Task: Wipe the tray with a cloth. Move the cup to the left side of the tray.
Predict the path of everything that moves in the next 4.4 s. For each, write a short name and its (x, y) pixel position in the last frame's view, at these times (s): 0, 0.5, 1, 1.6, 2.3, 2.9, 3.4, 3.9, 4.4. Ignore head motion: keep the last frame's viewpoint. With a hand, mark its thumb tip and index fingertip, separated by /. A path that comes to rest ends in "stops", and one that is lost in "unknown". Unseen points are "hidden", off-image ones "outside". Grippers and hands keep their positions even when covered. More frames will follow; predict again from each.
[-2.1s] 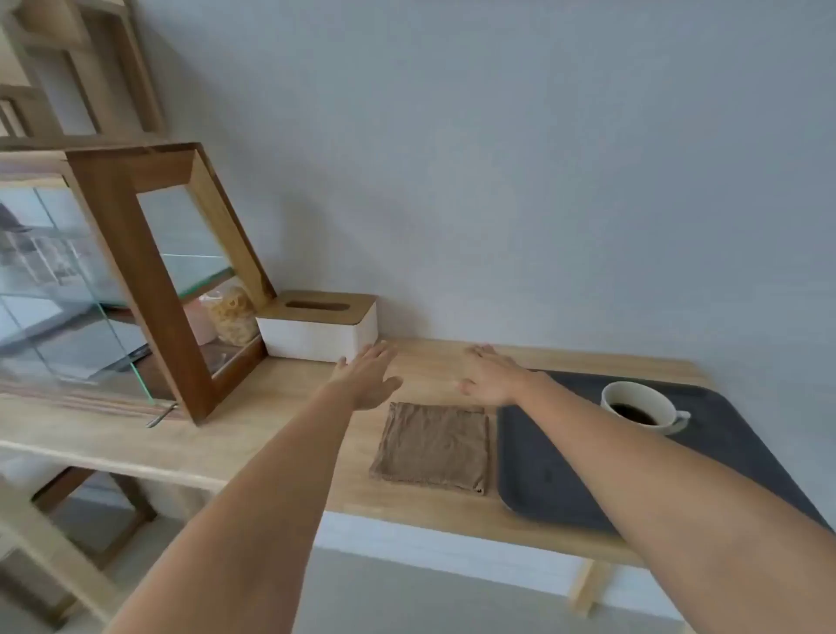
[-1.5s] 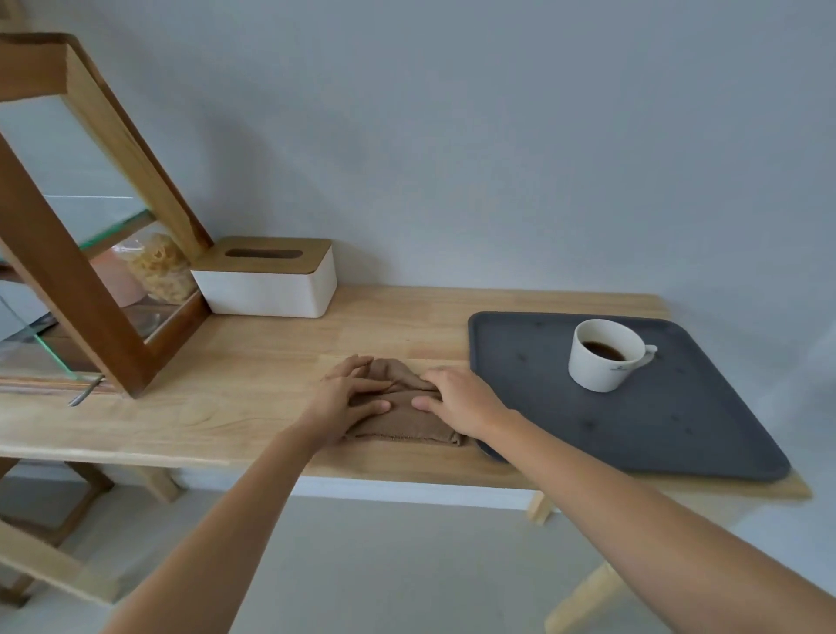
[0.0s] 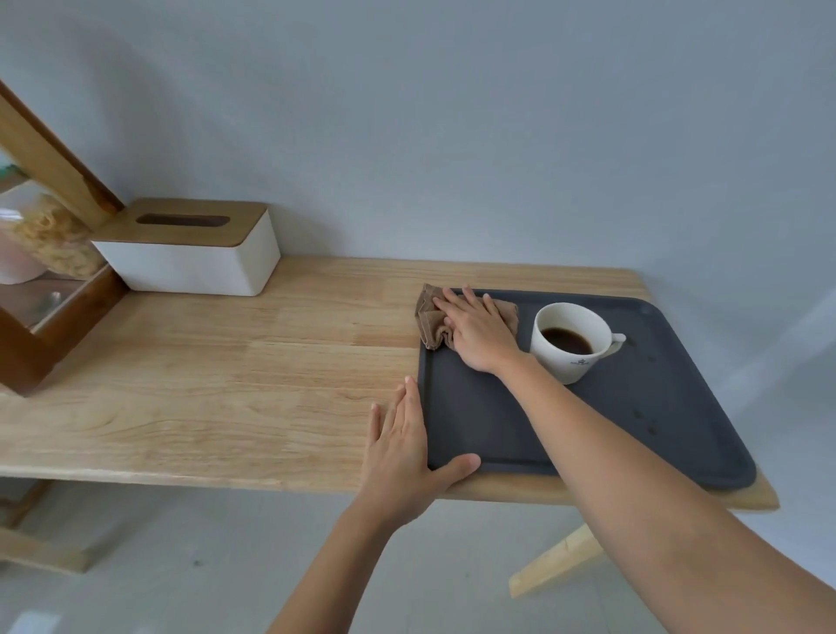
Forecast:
brown cloth: (460, 318) (459, 339) (484, 317) (476, 326) (479, 387) (515, 429) (536, 431) stops
white coffee cup: (570, 342) (570, 342) (570, 342) (570, 342) (570, 342) (570, 342) (574, 343) (495, 297) (477, 297)
left hand: (475, 448)/(406, 373) (473, 442)/(412, 371) (470, 445)/(416, 373) (471, 445)/(414, 374) (474, 451)/(416, 376) (477, 437)/(416, 369) (564, 368)/(543, 323) (480, 316)/(472, 281) (469, 316)/(460, 284)
right hand: (453, 321)/(438, 296) (420, 347)/(448, 315) (437, 297)/(501, 292) (451, 320)/(473, 298) (462, 396)/(451, 366) (553, 421)/(545, 391) (586, 378)/(598, 329) (506, 323)/(519, 283) (493, 316)/(522, 264)

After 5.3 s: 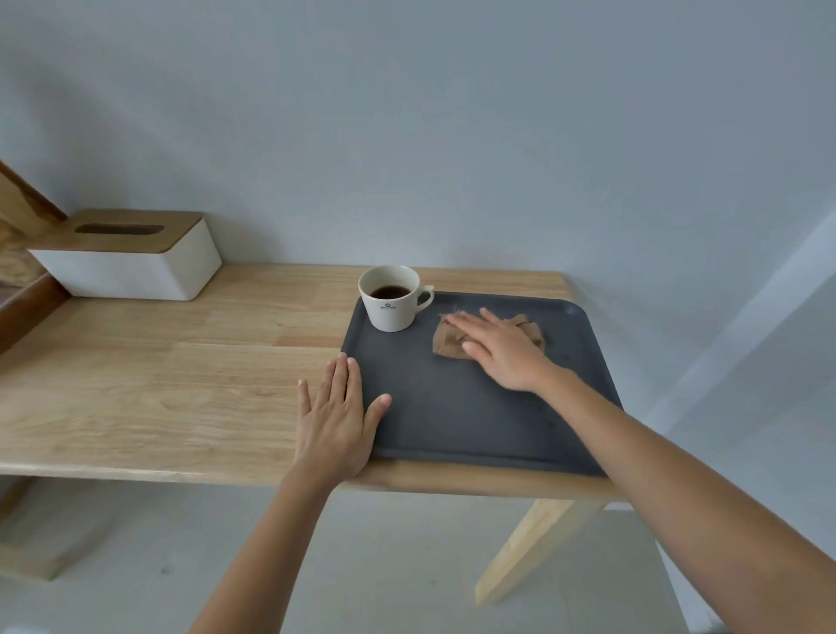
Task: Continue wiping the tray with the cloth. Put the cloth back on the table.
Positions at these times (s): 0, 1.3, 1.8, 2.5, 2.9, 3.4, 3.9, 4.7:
brown cloth: (486, 336) (500, 399) (535, 368) (506, 381) (530, 373) (489, 356) (486, 386) (255, 388)
left hand: (382, 394)/(346, 357) (397, 400)/(352, 361) (398, 399)/(350, 362) (397, 397)/(348, 361) (397, 399)/(351, 361) (398, 397)/(351, 359) (398, 384)/(352, 342) (217, 358)/(228, 335)
right hand: (468, 340)/(452, 314) (486, 411)/(462, 374) (519, 372)/(504, 338) (495, 386)/(474, 353) (528, 376)/(502, 348) (476, 365)/(457, 334) (514, 362)/(521, 359) (308, 331)/(302, 317)

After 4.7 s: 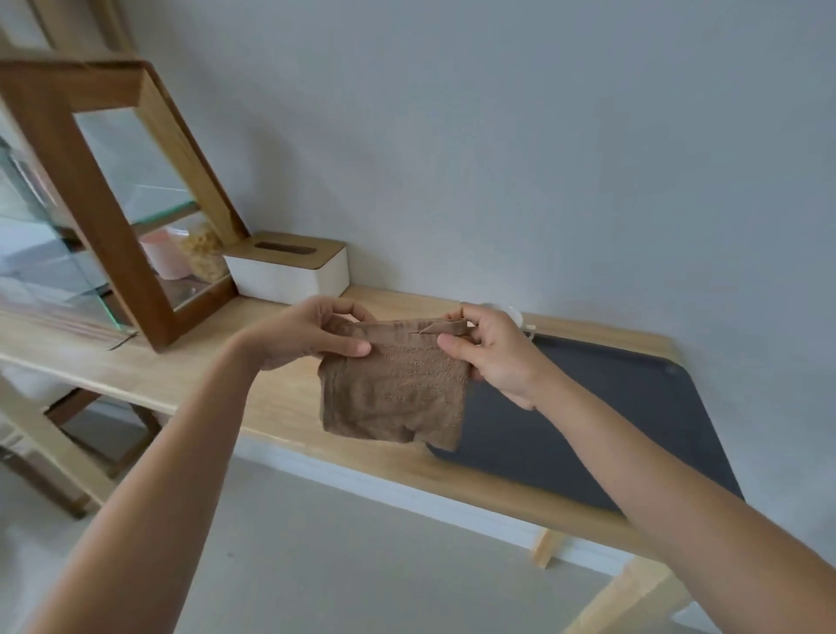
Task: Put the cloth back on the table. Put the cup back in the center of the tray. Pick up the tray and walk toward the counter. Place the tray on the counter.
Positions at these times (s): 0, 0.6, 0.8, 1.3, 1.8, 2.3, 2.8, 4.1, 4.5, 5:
brown cloth: (395, 382) (362, 408) (364, 405) (364, 405) (364, 405) (364, 405) (364, 405) hidden hidden hidden
white coffee cup: (507, 314) (507, 314) (507, 314) (492, 328) (552, 354) (570, 383) (571, 386) hidden hidden hidden
left hand: (371, 352)/(375, 337) (328, 439)/(358, 375) (349, 395)/(371, 350) (486, 350)/(475, 322) (544, 375)/(530, 339) (558, 409)/(535, 352) (461, 366)/(461, 351) outside unknown
right hand: (440, 343)/(434, 332) (373, 451)/(395, 387) (409, 384)/(434, 345) (502, 355)/(510, 321) (563, 383)/(568, 352) (598, 418)/(608, 372) (720, 444)/(718, 420) unknown

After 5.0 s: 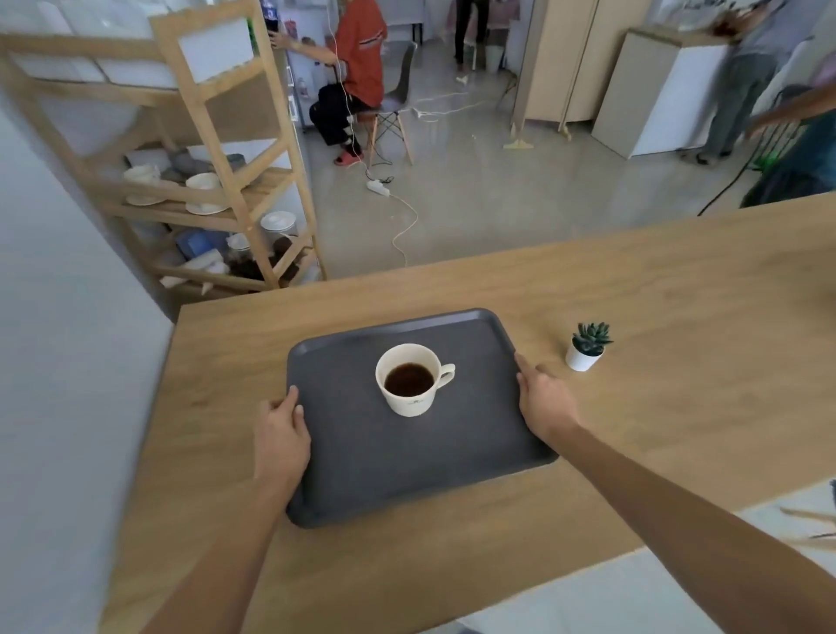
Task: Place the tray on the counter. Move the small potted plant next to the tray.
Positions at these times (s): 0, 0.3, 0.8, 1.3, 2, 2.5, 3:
dark gray tray: (413, 413) (405, 397) stops
small succulent in white pot: (587, 348) (587, 348) (587, 348) (587, 348) (502, 270) (254, 281) (192, 302)
left hand: (296, 409)/(291, 390) (299, 396)/(294, 381) (305, 396)/(291, 381) (553, 333)/(542, 314) (490, 281)/(498, 269) (243, 298)/(251, 287) (187, 310)/(184, 297)
right hand: (523, 374)/(518, 350) (503, 359)/(501, 341) (499, 365)/(501, 344) (626, 343)/(620, 330) (529, 290)/(509, 274) (278, 292)/(255, 287) (209, 320)/(199, 309)

